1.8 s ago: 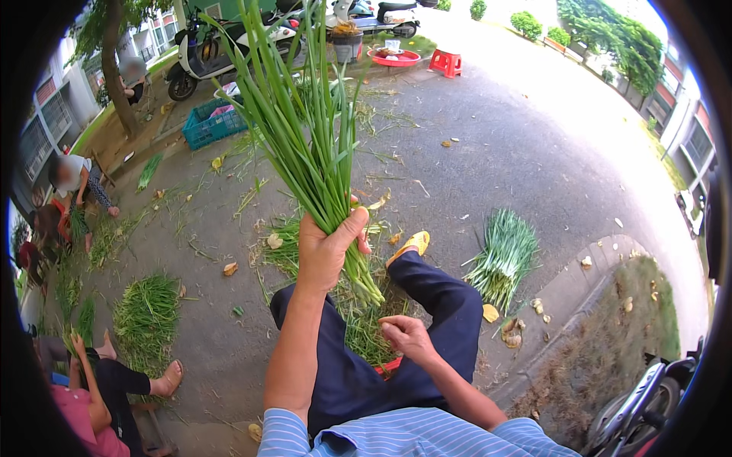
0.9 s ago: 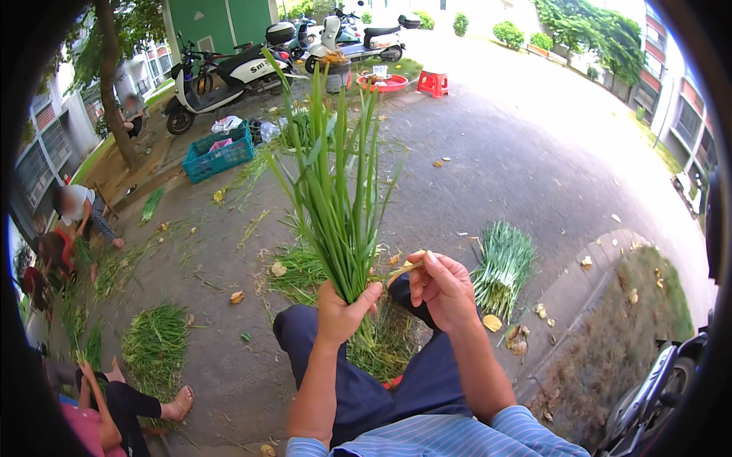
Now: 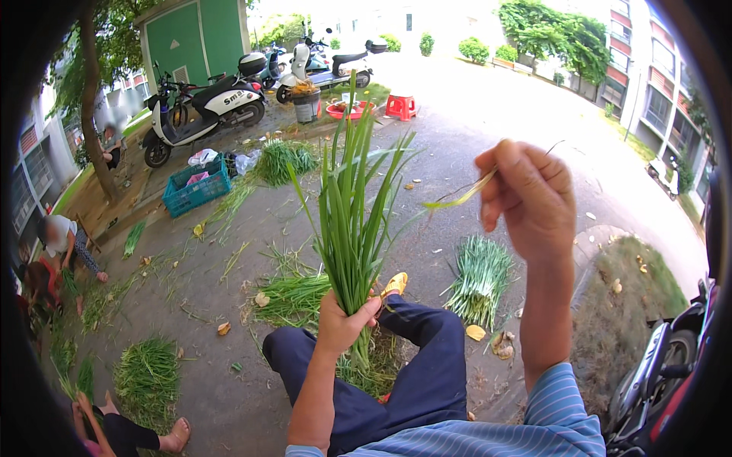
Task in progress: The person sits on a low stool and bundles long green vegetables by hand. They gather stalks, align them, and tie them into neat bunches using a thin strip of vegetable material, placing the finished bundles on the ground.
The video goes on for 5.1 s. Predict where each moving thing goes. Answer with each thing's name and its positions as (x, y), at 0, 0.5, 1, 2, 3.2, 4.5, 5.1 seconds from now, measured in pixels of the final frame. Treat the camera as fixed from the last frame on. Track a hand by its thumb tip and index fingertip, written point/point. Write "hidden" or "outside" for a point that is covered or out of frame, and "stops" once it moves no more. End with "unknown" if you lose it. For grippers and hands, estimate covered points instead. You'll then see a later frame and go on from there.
bunch of long green chives: (349, 249) (313, 211) (345, 171) (360, 175) (348, 68) (279, 131) (306, 147)
dry brown leaf strands: hidden (359, 248) (393, 217) (407, 167) (466, 41) (373, 346) hidden
left hand: (377, 299)/(374, 293) (357, 261)/(351, 247) (383, 234)/(386, 213) (398, 189)/(406, 194) (405, 102)/(399, 94) (308, 145)/(316, 134) (331, 171)/(345, 158)
right hand: (509, 144)/(477, 163) (377, 369)/(371, 362) (399, 212)/(397, 207) unknown

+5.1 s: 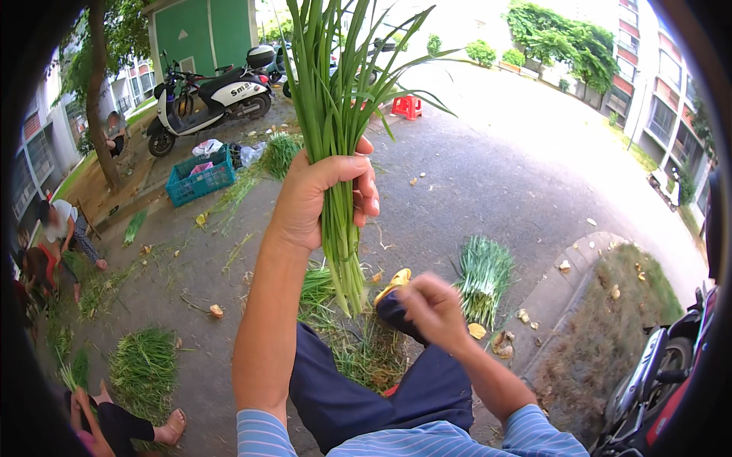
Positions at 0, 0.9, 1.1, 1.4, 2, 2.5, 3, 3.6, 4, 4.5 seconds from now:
bunch of long green chives: (332, 131) (356, 127) (354, 123) (344, 122) (370, 79) (378, 66) (369, 67) (344, 68) (345, 71) (337, 80)
left hand: (357, 156)/(368, 146) (386, 146)/(391, 138) (385, 144)/(393, 135) (376, 134)/(387, 121) (406, 99)/(412, 87) (419, 90)/(423, 80) (405, 89)/(413, 78) (379, 86)/(389, 77) (377, 90)/(386, 82) (366, 100)/(378, 87)
right hand: (395, 300)/(397, 300) (510, 129)/(501, 126) (573, 102)/(561, 89) (441, 293)/(443, 291) (421, 224)/(429, 188) (531, 239)/(524, 220) (410, 229)/(405, 215) (424, 316)/(426, 311) (385, 374)/(383, 368) (395, 292)/(405, 274)

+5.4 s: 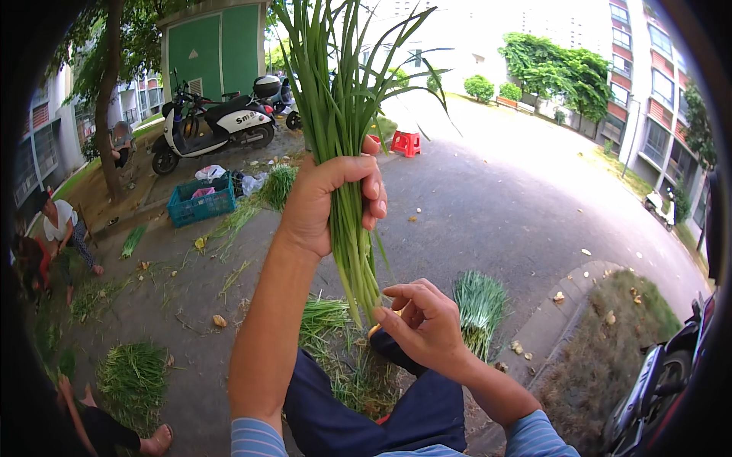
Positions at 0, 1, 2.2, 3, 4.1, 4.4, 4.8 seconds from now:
bunch of long green chives: (339, 139) (331, 148) (350, 181) (309, 175) (367, 196) (355, 193) (367, 187)
left hand: (365, 157)/(374, 144) (352, 162)/(367, 149) (362, 206)/(379, 183) (320, 197)/(339, 166) (396, 214)/(397, 186) (383, 211)/(389, 180) (398, 205)/(405, 170)
right hand: (382, 311)/(391, 302) (378, 350)/(384, 344) (392, 292)/(390, 296) (392, 342)/(394, 339) (400, 260)/(381, 262) (399, 271)/(405, 264) (393, 280)/(392, 277)

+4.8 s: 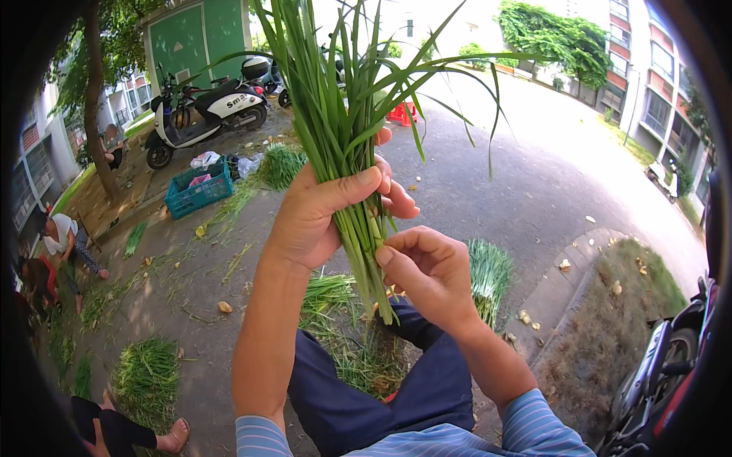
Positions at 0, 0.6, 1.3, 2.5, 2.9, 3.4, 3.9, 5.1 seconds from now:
bunch of long green chives: (341, 154) (342, 140) (357, 171) (347, 233) (341, 270) (339, 276) (338, 281) (337, 248)
left hand: (374, 171)/(384, 133) (369, 149)/(383, 112) (389, 182)/(396, 152) (368, 241)/(376, 221) (354, 280)/(367, 266) (348, 286)/(361, 274) (349, 301)/(360, 298) (346, 270)/(365, 249)
right hand: (381, 255)/(380, 251) (394, 298)/(399, 299) (392, 243)/(397, 235) (382, 280)/(385, 276) (386, 301)/(388, 307) (430, 289)/(428, 294) (361, 291)/(357, 301) (452, 153)/(440, 162)

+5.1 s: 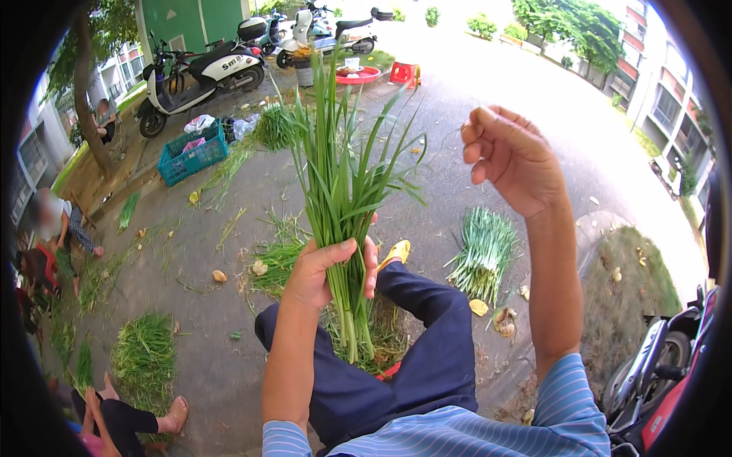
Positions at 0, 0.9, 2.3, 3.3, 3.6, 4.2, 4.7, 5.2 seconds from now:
bunch of long green chives: (340, 217) (322, 207) (306, 215) (331, 217) (330, 217) (327, 217) (293, 209) (331, 207)
left hand: (351, 243)/(372, 217) (330, 219)/(351, 191) (312, 213)/(329, 192) (341, 216)/(355, 200) (341, 219)/(355, 203) (339, 225)/(353, 204) (297, 209)/(319, 177) (351, 211)/(355, 189)
right hand: (488, 111)/(472, 120) (509, 214)/(505, 205) (405, 248)/(406, 229) (366, 294)/(360, 285) (367, 290)/(365, 282) (444, 195)/(435, 195) (375, 307)/(376, 305) (370, 277)/(349, 297)

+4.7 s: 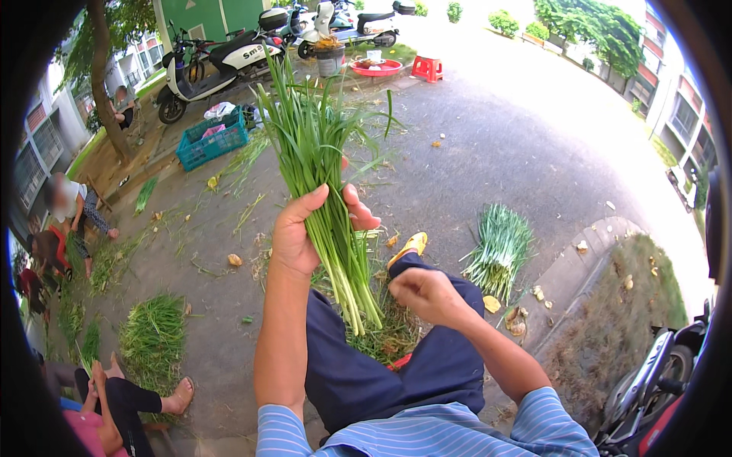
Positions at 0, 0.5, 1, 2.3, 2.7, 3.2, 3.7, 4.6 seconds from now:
bunch of long green chives: (318, 189) (355, 188) (403, 196) (440, 289) (428, 277) (437, 285) (427, 282) (455, 265)
left hand: (322, 188)/(344, 159) (375, 193)/(379, 172) (430, 233)/(429, 228) (460, 327)/(455, 301) (454, 307)/(445, 290) (395, 314)/(397, 320) (410, 321)/(410, 324) (312, 296)/(314, 304)
right hand: (392, 293)/(393, 291) (390, 261)/(367, 281) (399, 294)/(395, 277) (433, 351)/(429, 333) (436, 342)/(433, 331) (441, 314)/(426, 307) (442, 319)/(416, 314) (465, 303)/(443, 296)

